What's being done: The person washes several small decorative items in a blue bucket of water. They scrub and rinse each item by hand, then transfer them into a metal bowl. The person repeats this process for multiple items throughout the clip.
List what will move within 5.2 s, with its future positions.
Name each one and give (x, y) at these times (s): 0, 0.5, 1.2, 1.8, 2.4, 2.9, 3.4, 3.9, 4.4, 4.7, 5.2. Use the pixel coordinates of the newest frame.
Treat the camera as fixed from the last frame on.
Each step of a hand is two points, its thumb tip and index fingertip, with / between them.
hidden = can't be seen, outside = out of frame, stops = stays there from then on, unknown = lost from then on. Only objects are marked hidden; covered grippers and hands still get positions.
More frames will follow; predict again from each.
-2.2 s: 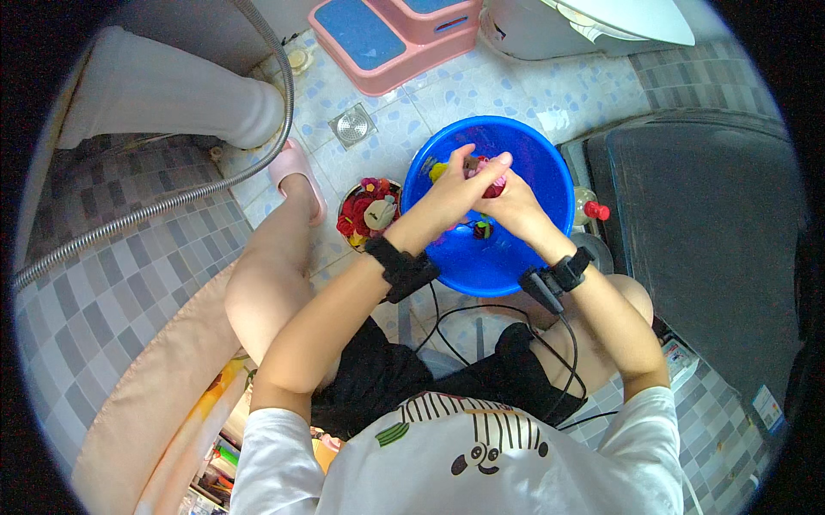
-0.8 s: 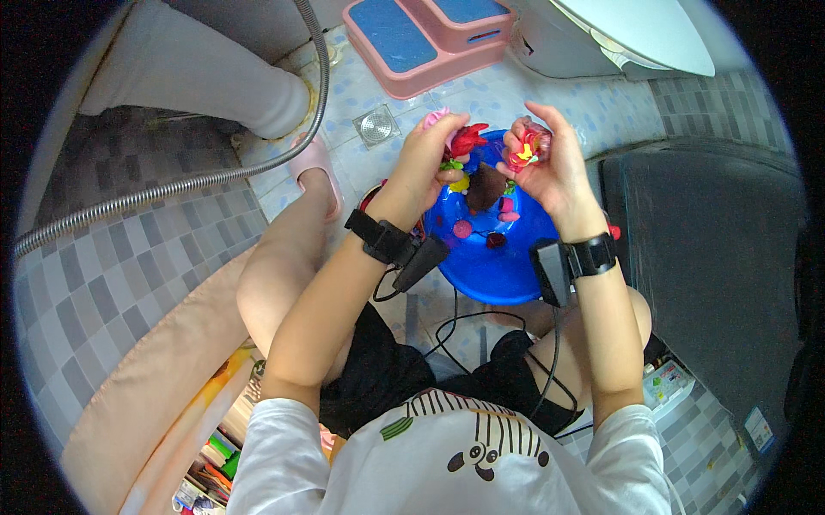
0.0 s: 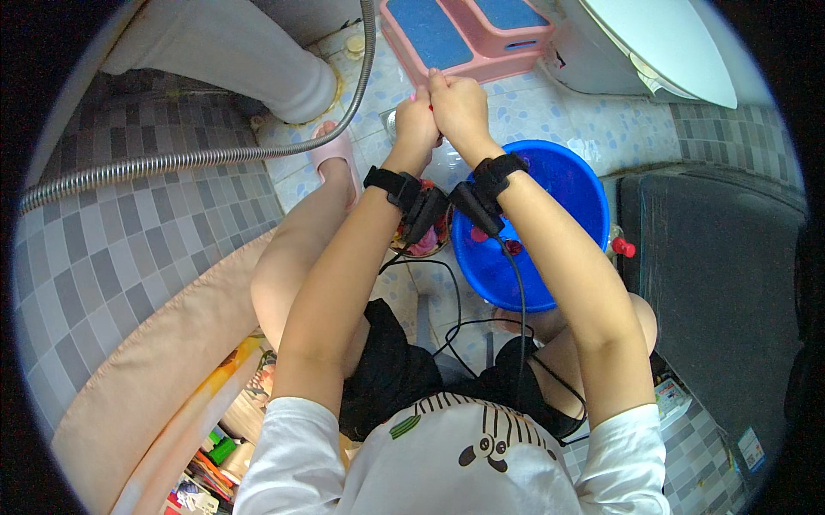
steel bowl with cream exterior: (416, 224) (416, 224) (416, 224) (416, 224) (416, 224) (416, 224) (414, 219) (405, 223) (382, 242) (402, 250) (527, 242)
handful of red and pink fabric flowers: (433, 118) (435, 118) (437, 123) (521, 167) (474, 210) (474, 210) (474, 210) (474, 210) (474, 210) hidden hidden
heap of colorful fabric flowers: (424, 234) (424, 234) (424, 234) (424, 234) (424, 234) (424, 234) (406, 211) (398, 219) (377, 271) (410, 349) (587, 334)
left hand: (424, 81)/(440, 103) (423, 89)/(436, 110) (429, 98)/(436, 116) (520, 137)/(515, 158) (385, 184)/(384, 182) (389, 253)/(386, 249) (397, 240)/(389, 237) (385, 246)/(376, 240) (356, 259)/(349, 256) (358, 261)/(349, 257) (479, 243)/(468, 236)
right hand: (430, 69)/(434, 99) (430, 76)/(434, 102) (439, 87)/(433, 113) (533, 131)/(520, 157) (522, 189)/(521, 198) (428, 286)/(429, 289) (431, 253)/(441, 250) (428, 252)/(435, 247) (422, 279)/(426, 268) (480, 262)/(484, 244) (557, 233)/(540, 216)

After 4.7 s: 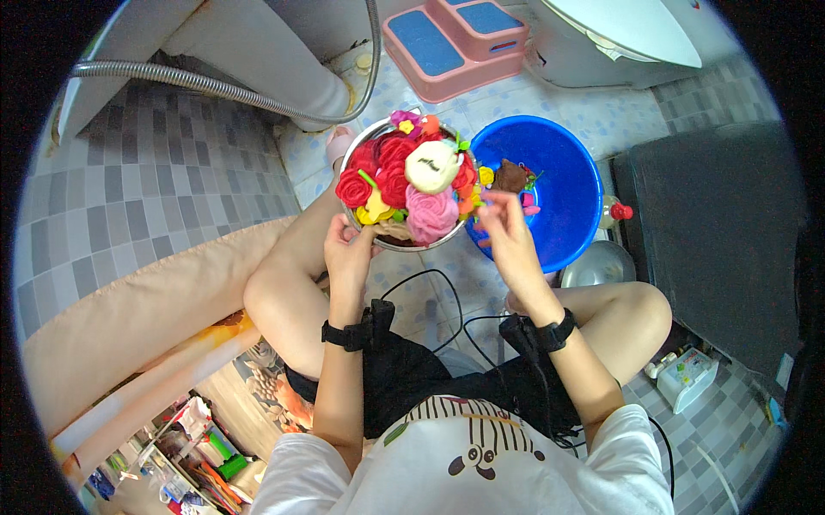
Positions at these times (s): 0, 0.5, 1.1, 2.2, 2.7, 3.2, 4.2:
steel bowl with cream exterior: (407, 183) (504, 162) (522, 165) (532, 164) (529, 147) (526, 142) (423, 148)
heap of colorful fabric flowers: (409, 179) (548, 180) (575, 206) (552, 206) (536, 214) stops
blue fabric piece: hidden hidden hidden hidden (536, 179) (557, 193) (557, 193)
pink fabric piece: hidden hidden hidden hidden (493, 172) (485, 183) (518, 200)
left hand: (371, 224)/(362, 220) (478, 193)/(467, 187) (482, 192)/(478, 182) (497, 188)/(485, 177) (495, 171)/(481, 158) (490, 164)/(477, 155) (385, 188)/(387, 194)
right hand: (480, 209)/(484, 199) (548, 183)/(534, 180) (577, 187)/(576, 188) (501, 190)/(524, 150) (553, 216)/(557, 184) (503, 186)/(502, 155) (566, 185)/(578, 167)

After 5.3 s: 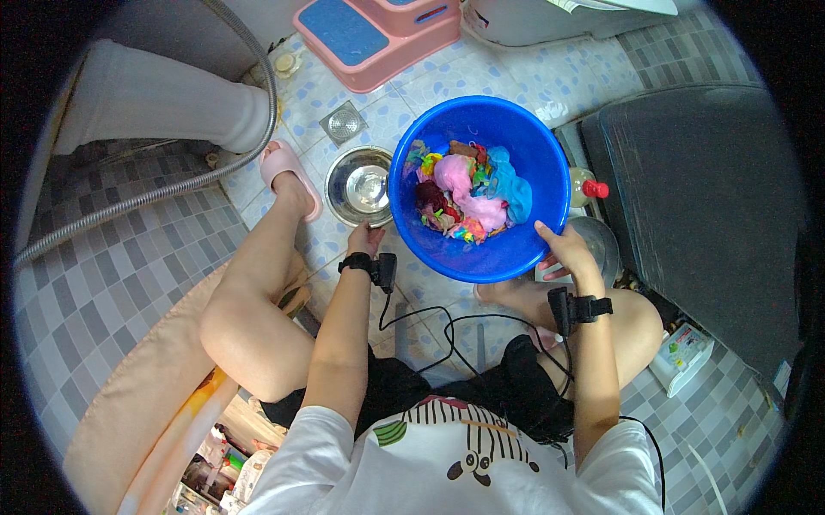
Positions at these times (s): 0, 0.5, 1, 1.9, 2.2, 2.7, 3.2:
blue plastic bucket: (480, 188) (479, 183) (478, 183) (483, 152) (472, 163) (473, 169) (480, 190)
heap of colorful fabric flowers: (449, 203) (450, 213) (454, 219) (469, 182) (458, 195) (457, 203) (457, 226)
blue fabric piece: (508, 184) (510, 185) (511, 185) (518, 124) (502, 142) (506, 147) (514, 176)
pink fabric piece: (465, 192) (467, 190) (469, 195) (472, 147) (461, 164) (463, 171) (471, 200)
left hand: (364, 216)/(372, 216) (370, 205)/(369, 203) (417, 221)/(416, 222) (409, 187)/(403, 179) (407, 196)/(399, 185) (404, 201)/(380, 192) (455, 354)/(463, 329)
right hand: (536, 222)/(546, 240) (539, 228)/(542, 240) (528, 234)/(525, 230) (543, 212)/(545, 202) (526, 215)/(529, 206) (534, 212)/(559, 211) (489, 277)/(497, 250)

